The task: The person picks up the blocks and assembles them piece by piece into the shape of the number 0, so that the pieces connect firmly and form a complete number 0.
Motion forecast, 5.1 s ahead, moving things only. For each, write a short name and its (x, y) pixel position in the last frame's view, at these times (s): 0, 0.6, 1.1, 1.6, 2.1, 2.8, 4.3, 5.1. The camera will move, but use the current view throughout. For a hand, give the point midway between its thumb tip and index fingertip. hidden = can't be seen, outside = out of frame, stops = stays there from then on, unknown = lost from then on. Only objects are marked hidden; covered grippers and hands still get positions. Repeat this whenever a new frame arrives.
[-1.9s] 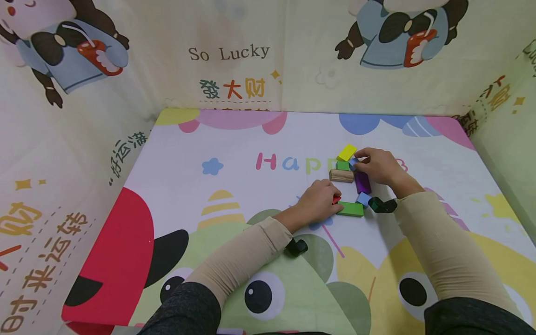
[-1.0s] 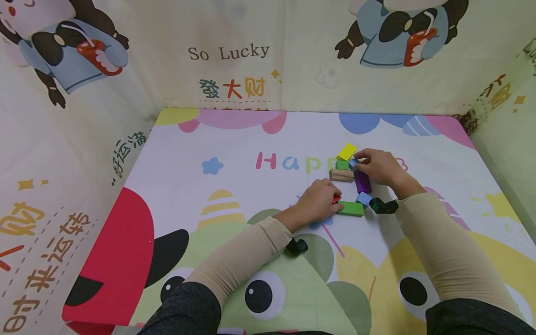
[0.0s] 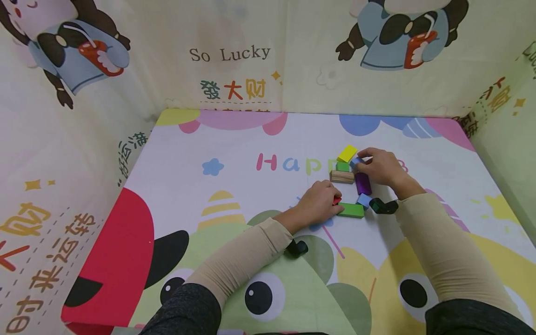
right hand: (360, 160) (358, 162) (357, 164) (357, 164) (357, 165) (357, 165) (364, 178) (364, 189)

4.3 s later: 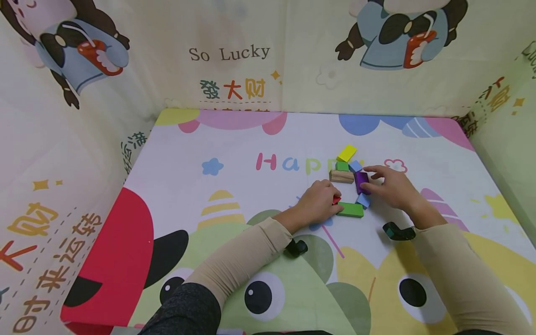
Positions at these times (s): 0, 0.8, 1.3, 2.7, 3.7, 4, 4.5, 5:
left hand: (343, 205) (343, 204) (343, 204) (342, 184) (337, 174) (338, 174) (333, 172) (329, 170)
right hand: (364, 177) (364, 188) stops

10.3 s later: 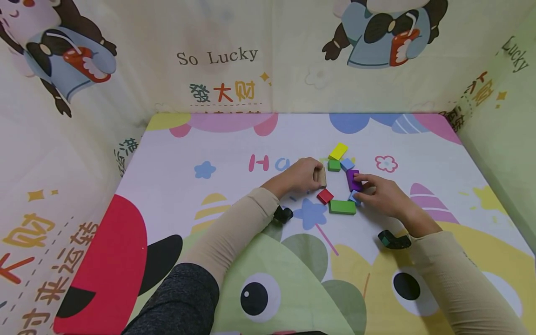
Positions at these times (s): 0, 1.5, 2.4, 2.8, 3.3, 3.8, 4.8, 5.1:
left hand: (323, 175) (323, 177) (323, 177) (323, 177) (327, 171) (333, 166) (336, 162) (338, 163)

